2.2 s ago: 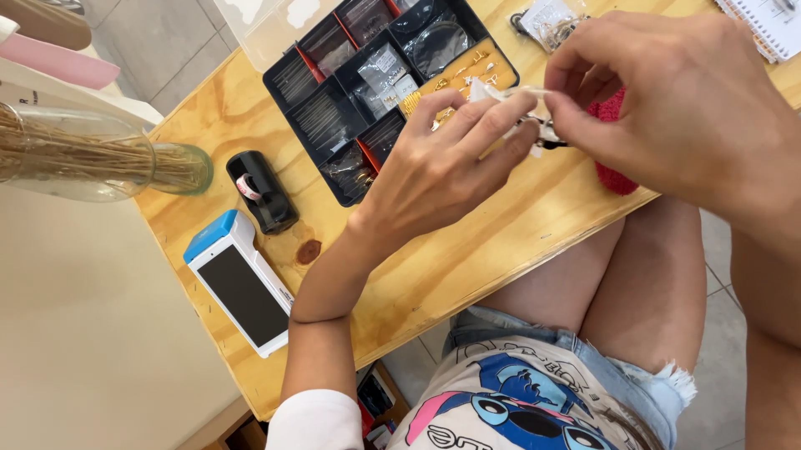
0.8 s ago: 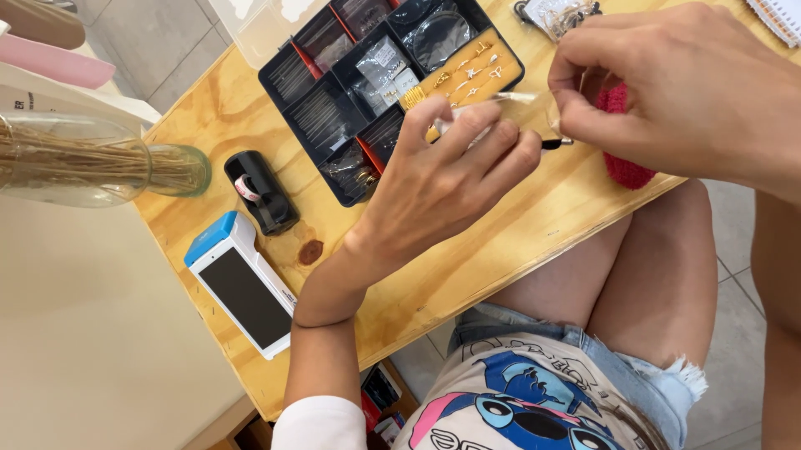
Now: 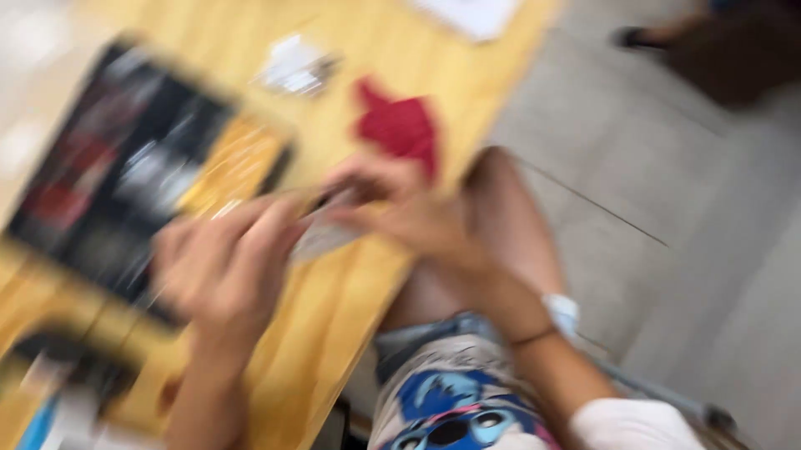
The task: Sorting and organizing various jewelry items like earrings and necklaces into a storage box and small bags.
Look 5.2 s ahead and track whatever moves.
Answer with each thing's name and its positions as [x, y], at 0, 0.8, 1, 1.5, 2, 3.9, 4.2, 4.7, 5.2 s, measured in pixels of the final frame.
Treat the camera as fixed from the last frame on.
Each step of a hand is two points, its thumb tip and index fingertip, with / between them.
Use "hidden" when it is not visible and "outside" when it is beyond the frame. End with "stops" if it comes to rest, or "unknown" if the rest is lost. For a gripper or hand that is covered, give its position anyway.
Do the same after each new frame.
bagged black cord bracelet: [323, 222] [339, 247] [353, 265] [345, 225] [341, 225] [243, 43] [215, 51] stops
left hand: [291, 235]/[292, 207] [295, 243]/[291, 247] [320, 259]/[322, 251] [326, 246]/[305, 232] [329, 240]/[274, 203] [468, 303]/[458, 288] [469, 302]/[458, 286] [468, 271]/[474, 272] unknown
right hand: [330, 218]/[320, 185] [353, 255]/[298, 205] [387, 203]/[299, 198] [374, 217]/[358, 178] [369, 233]/[380, 186] [235, 15]/[228, 17] [220, 48]/[224, 42] [177, 168]/[182, 146] [183, 142]/[202, 123]

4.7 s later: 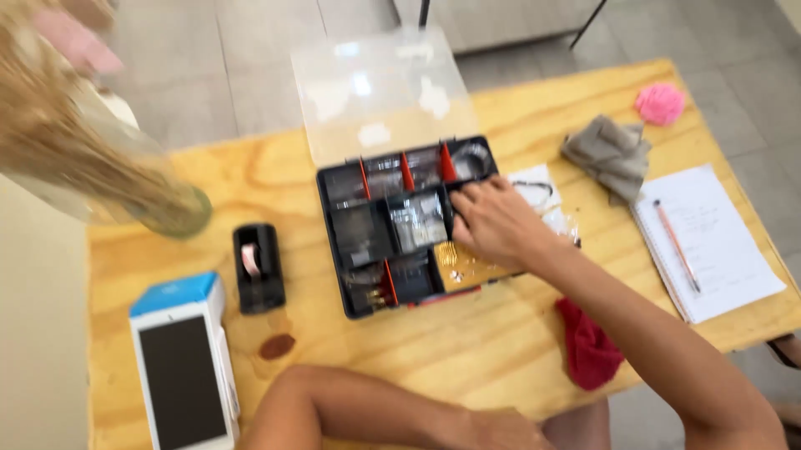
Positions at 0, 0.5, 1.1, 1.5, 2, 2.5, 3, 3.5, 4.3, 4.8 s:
silver bangle: hidden hidden [471, 209] [478, 209] [482, 207] [523, 192] [607, 316] [598, 345] [575, 346] [524, 336]
clear plastic bangle bag: hidden hidden [471, 209] [478, 209] [480, 207] [518, 195] [609, 313] [601, 346] [581, 350] [541, 343]
right hand: [453, 217]/[456, 204] [455, 201]/[468, 199] [472, 212]/[499, 202] [475, 209]/[480, 191] [484, 204]/[484, 194] [557, 171]/[556, 169] [618, 345]/[637, 340] [624, 376]/[621, 383] [596, 350]/[605, 352] [604, 376]/[595, 366]

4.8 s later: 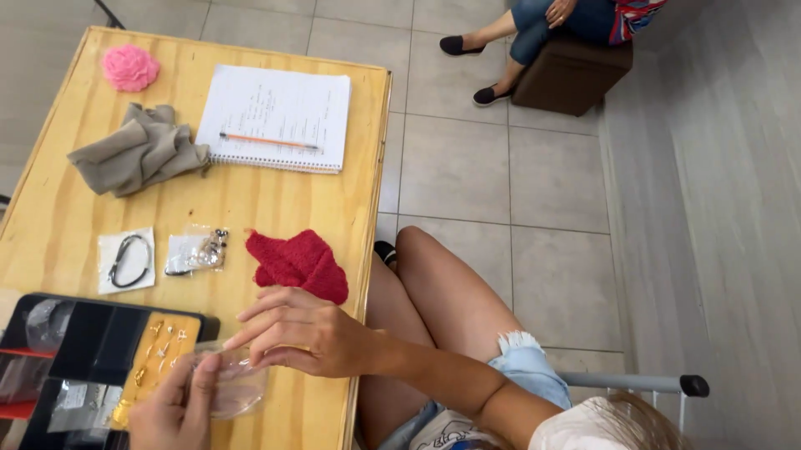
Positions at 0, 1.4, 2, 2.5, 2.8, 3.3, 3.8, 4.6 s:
silver bangle: [230, 382] [227, 380] [215, 388] [249, 356] [311, 258] [277, 371] [187, 343] [280, 326]
clear plastic bangle bag: [230, 380] [231, 377] [218, 385] [210, 371] [228, 360] stops
red polishing cloth: [298, 264] [298, 264] [298, 264] [298, 264] [298, 264] [298, 264] [299, 258] [322, 356]
left hand: [209, 362]/[215, 374] [187, 408]/[222, 370] [195, 400]/[207, 384] [174, 385]/[167, 367] [241, 378]/[238, 330] [245, 378]/[268, 366] [223, 372]/[230, 350] [224, 424]/[229, 384]
right hand: [258, 359]/[251, 358] [269, 364]/[250, 348] [247, 371]/[242, 359] [291, 346]/[280, 344] [322, 260]/[329, 269] [299, 339]/[293, 341] [284, 272]/[280, 254] [323, 363]/[307, 341]

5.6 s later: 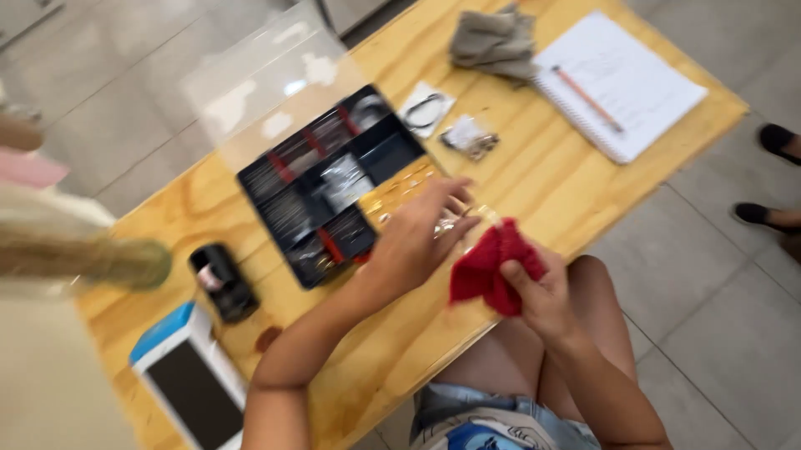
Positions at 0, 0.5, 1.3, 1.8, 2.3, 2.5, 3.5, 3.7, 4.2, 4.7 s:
silver bangle: [476, 225] [455, 270] [450, 300] [440, 286] [434, 274] [438, 288] [447, 291] [445, 278] [465, 245] [477, 282]
red polishing cloth: [496, 269] [453, 314] [518, 307] [472, 327] [474, 316] [474, 336] [485, 338] [474, 323] [476, 286] [459, 325]
left hand: [481, 229]/[472, 211] [455, 250]/[434, 271] [456, 272]/[451, 292] [444, 261]/[423, 284] [426, 257]/[416, 275] [448, 272]/[419, 308] [458, 262]/[438, 295] [455, 278]/[432, 301] [455, 259]/[431, 265] [473, 253]/[467, 273]
right hand: [500, 265]/[491, 252] [467, 324]/[463, 305] [481, 344]/[458, 332] [471, 342]/[463, 321] [471, 334]/[464, 312] [473, 326]/[457, 312] [484, 344]/[470, 321] [486, 324]/[474, 311] [463, 299]/[484, 265] [453, 333]/[475, 307]

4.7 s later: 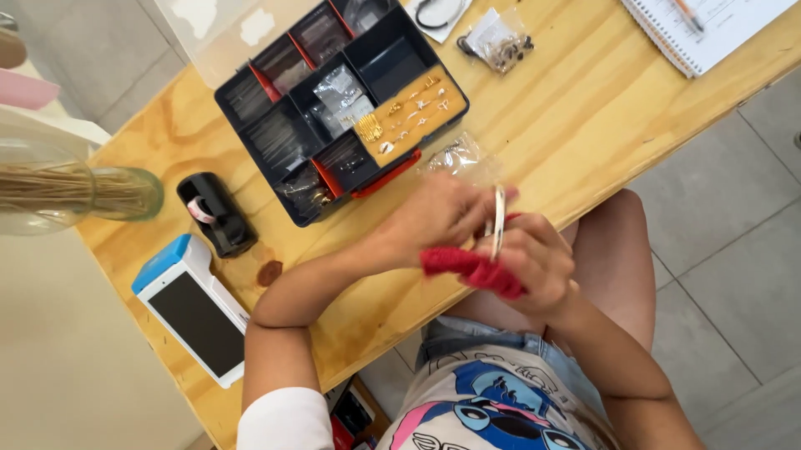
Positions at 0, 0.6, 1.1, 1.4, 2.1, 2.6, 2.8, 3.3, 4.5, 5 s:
silver bangle: [498, 222] [467, 127] [581, 160] [569, 171] [546, 199] [539, 184] [564, 179] [534, 196] [512, 193] [494, 266]
clear plastic bangle bag: [458, 162] [458, 162] [464, 164] [492, 156] [515, 233] [504, 209] [496, 197] [491, 209] [523, 191] [496, 272]
red polishing cloth: [473, 270] [588, 96] [590, 116] stops
left hand: [497, 190]/[487, 212] [447, 129]/[416, 173] [479, 197]/[458, 184] [492, 162]/[474, 164] [502, 187]/[522, 179] [490, 182]/[478, 183] [467, 174]/[481, 176] [492, 196]/[485, 203] [512, 196]/[513, 205] [477, 266]/[483, 270]
right hand: [466, 278]/[493, 250] [565, 134]/[572, 100] [592, 161]/[579, 164] [488, 213]/[542, 150] [529, 195]/[525, 203] [496, 205]/[509, 176] [542, 206]/[551, 172] [577, 202]/[558, 205] [586, 201]/[579, 166] [517, 240]/[457, 228]

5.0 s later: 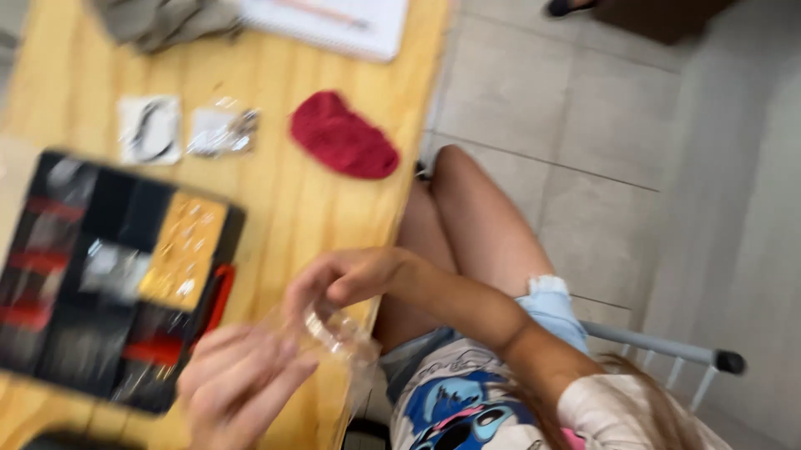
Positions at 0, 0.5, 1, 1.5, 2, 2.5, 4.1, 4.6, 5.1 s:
silver bangle: [328, 333] [304, 230] [273, 243] [299, 252] [309, 250] [302, 249] hidden hidden [177, 196]
clear plastic bangle bag: [332, 337] [308, 204] [271, 223] [296, 235] [304, 235] [306, 246] hidden hidden [177, 196]
left hand: [306, 351]/[305, 357] [260, 283]/[212, 238] [190, 277]/[201, 260] [233, 271]/[215, 256] [261, 269]/[238, 248] [264, 275]/[252, 268] [406, 290]/[426, 279] [427, 287]/[438, 267] [418, 286]/[428, 273]
right hand: [331, 295]/[288, 316] [309, 232]/[311, 215] [319, 232]/[317, 211] [307, 231]/[318, 194] [317, 232]/[319, 206] [291, 263]/[295, 225] unknown

